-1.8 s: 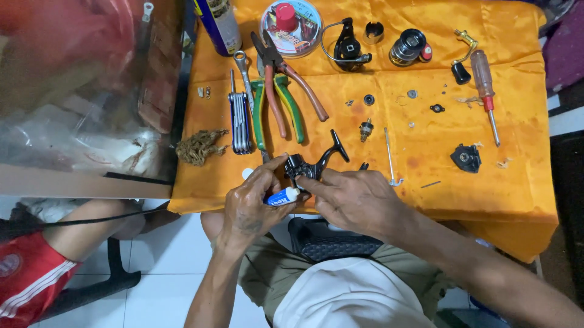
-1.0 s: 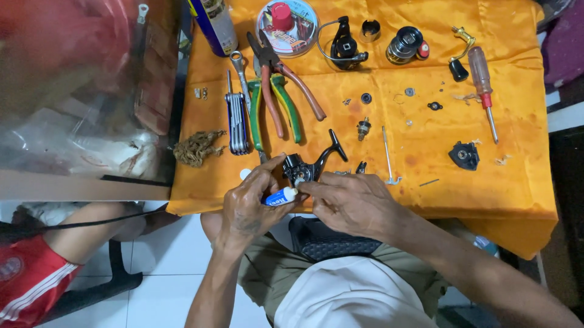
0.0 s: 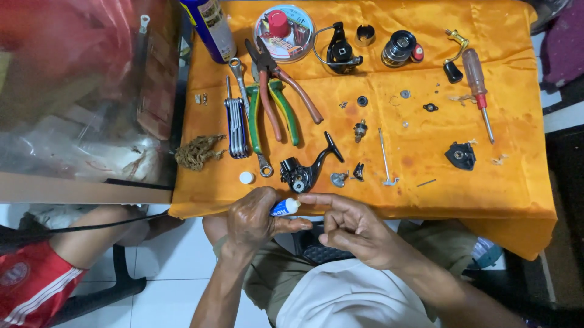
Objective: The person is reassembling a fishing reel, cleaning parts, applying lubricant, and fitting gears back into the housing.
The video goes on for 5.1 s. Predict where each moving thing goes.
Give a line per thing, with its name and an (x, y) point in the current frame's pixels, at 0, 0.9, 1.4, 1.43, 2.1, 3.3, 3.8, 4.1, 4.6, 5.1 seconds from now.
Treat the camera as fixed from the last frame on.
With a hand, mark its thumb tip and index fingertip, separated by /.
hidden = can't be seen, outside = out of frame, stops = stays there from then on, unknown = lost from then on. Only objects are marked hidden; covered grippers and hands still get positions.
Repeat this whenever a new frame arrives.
blue and white grease tube: (282, 209) (281, 201) (279, 198) (279, 198) (280, 198) (281, 196) (277, 196) (277, 194) (275, 212) (277, 213)
left hand: (309, 226)/(275, 208) (309, 214)/(277, 200) (302, 205)/(282, 159) (301, 205)/(282, 160) (300, 203)/(285, 159) (296, 202)/(284, 161) (294, 206)/(279, 164) (294, 202)/(281, 159) (310, 225)/(268, 212) (307, 222)/(265, 214)
right hand: (318, 236)/(301, 196) (326, 225)/(309, 192) (321, 207)/(306, 174) (321, 206)/(305, 174) (316, 204)/(303, 176) (319, 206)/(301, 174) (315, 204)/(301, 178) (315, 203)/(304, 183) (320, 249)/(302, 200) (316, 243)/(298, 197)

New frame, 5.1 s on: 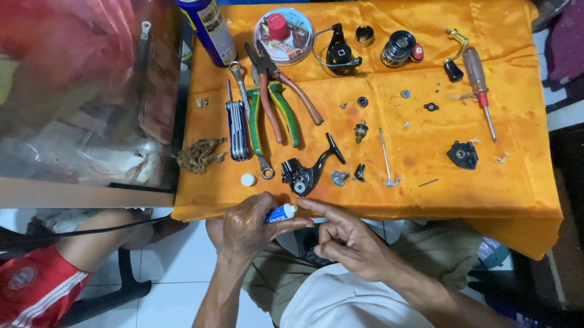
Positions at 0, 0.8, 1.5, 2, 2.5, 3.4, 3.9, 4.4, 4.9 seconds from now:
blue and white grease tube: (278, 214) (251, 204) (219, 184) (227, 186) (227, 181) (224, 186) (220, 183) (212, 185) (212, 185)
black fishing reel body: (303, 176) (303, 176) (304, 174) (302, 175) (302, 174) (306, 174) (307, 172) (309, 178) (325, 196)
left hand: (308, 223)/(267, 216) (284, 218)/(250, 205) (234, 181)/(217, 181) (222, 189)/(225, 186) (219, 177)/(220, 181) (213, 171)/(211, 184) (211, 174)/(208, 167) (251, 201)/(257, 166) (287, 187)/(320, 183)
right hand: (317, 244)/(299, 198) (322, 221)/(309, 175) (317, 216)/(299, 178) (315, 212)/(299, 185) (308, 202)/(299, 185) (306, 200)/(309, 198) (303, 204)/(304, 195) (312, 209)/(303, 199) (326, 239)/(313, 216)

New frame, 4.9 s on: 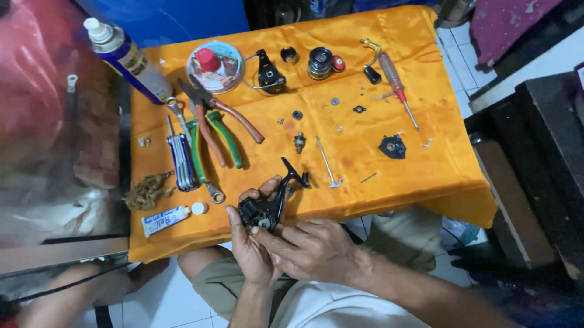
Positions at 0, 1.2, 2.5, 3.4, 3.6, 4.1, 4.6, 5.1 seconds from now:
black fishing reel body: (265, 210) (254, 215) (291, 208) (241, 200) stops
long metal reel shaft with slider: (327, 165) (327, 165) (387, 162) (348, 169) (330, 171) (312, 170) (313, 180) (301, 178)
left hand: (228, 208)/(258, 199) (217, 215)/(246, 198) (266, 206)/(289, 187) (221, 203)/(215, 178) (227, 201)/(213, 175) (271, 214)/(254, 192) (313, 202)/(320, 191) (296, 197)/(312, 195)
right hand: (271, 251)/(255, 231) (335, 192)/(339, 189) (410, 143)/(403, 142) (370, 144)/(360, 142) (352, 146)/(341, 144) (330, 144)/(324, 145) (324, 170)/(317, 157) (343, 167)/(338, 146)

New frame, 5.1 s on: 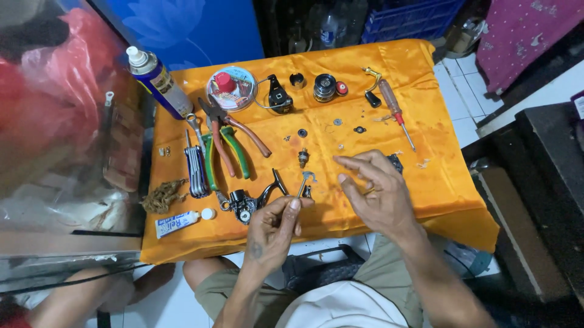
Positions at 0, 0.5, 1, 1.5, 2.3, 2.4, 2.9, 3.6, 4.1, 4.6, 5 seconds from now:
blue and white grease tube: (177, 223) (177, 223) (186, 218) (188, 222) (324, 196) (326, 195) (326, 196) (325, 200) (325, 214) stops
long metal reel shaft with slider: (303, 187) (291, 206) (162, 204) (159, 204) (313, 157) (315, 157) (317, 159) (321, 162) (328, 176) stops
left hand: (297, 203)/(312, 203) (285, 221)/(300, 222) (160, 212)/(172, 213) (160, 212)/(172, 216) (313, 175)/(319, 181) (316, 175)/(321, 179) (316, 177)/(320, 178) (320, 181)/(320, 184) (323, 192)/(324, 202) stops
right hand: (341, 178)/(337, 159) (301, 191)/(297, 193) (227, 215)/(222, 198) (262, 222)/(252, 201) (338, 216)/(338, 189) (339, 216)/(339, 187) (335, 219)/(336, 187) (335, 223)/(337, 192) (353, 186)/(352, 155) (352, 187)/(350, 152) (350, 183)/(343, 151)

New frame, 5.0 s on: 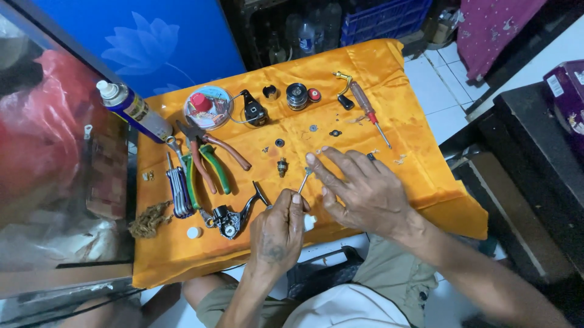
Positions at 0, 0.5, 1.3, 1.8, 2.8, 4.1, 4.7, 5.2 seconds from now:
blue and white grease tube: (308, 221) (304, 221) (306, 214) (306, 215) (309, 229) hidden hidden (185, 252)
long metal reel shaft with slider: (303, 184) (298, 182) (297, 173) (296, 175) (306, 192) (292, 214) (271, 264) (272, 228)
left hand: (298, 198)/(303, 210) (292, 198)/(299, 210) (289, 191)/(304, 199) (288, 193)/(301, 199) (298, 210)/(297, 214) (282, 224)/(279, 226) (258, 276)/(254, 275) (172, 243)/(183, 226)
right hand: (321, 187)/(308, 156) (331, 187)/(314, 160) (313, 223)/(311, 194) (311, 227)/(310, 199) (331, 187)/(321, 160) (302, 212)/(292, 207) (282, 266)/(284, 257) (293, 229)/(295, 225)

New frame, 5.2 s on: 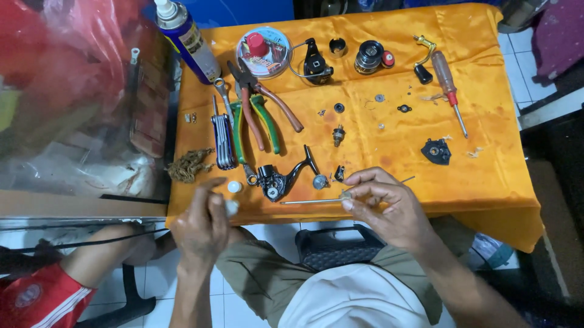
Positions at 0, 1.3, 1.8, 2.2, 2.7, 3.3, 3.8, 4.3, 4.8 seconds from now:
blue and white grease tube: (229, 208) (195, 195) stops
black fishing reel body: (277, 181) (277, 181) (273, 183) (283, 181) (319, 178) (322, 170) (320, 169) (322, 170) (326, 169)
long metal reel shaft with slider: (319, 200) (350, 195) (346, 203) (329, 198) (340, 193) (343, 183) (351, 192) stops
left hand: (214, 196)/(227, 180) (284, 206)/(261, 158) (280, 202)/(259, 164) (302, 190)/(268, 162) (338, 191)/(303, 163) (298, 192)/(298, 148) (309, 201)/(297, 154) (310, 202)/(301, 156) (311, 202)/(303, 156)
right hand: (344, 206)/(344, 201) (381, 203)/(377, 203) (378, 211)/(374, 210) (363, 207)/(358, 205) (370, 208)/(366, 212) (369, 209)/(372, 201) (378, 207)/(374, 208) (377, 207)/(374, 207) (381, 209)/(378, 210)

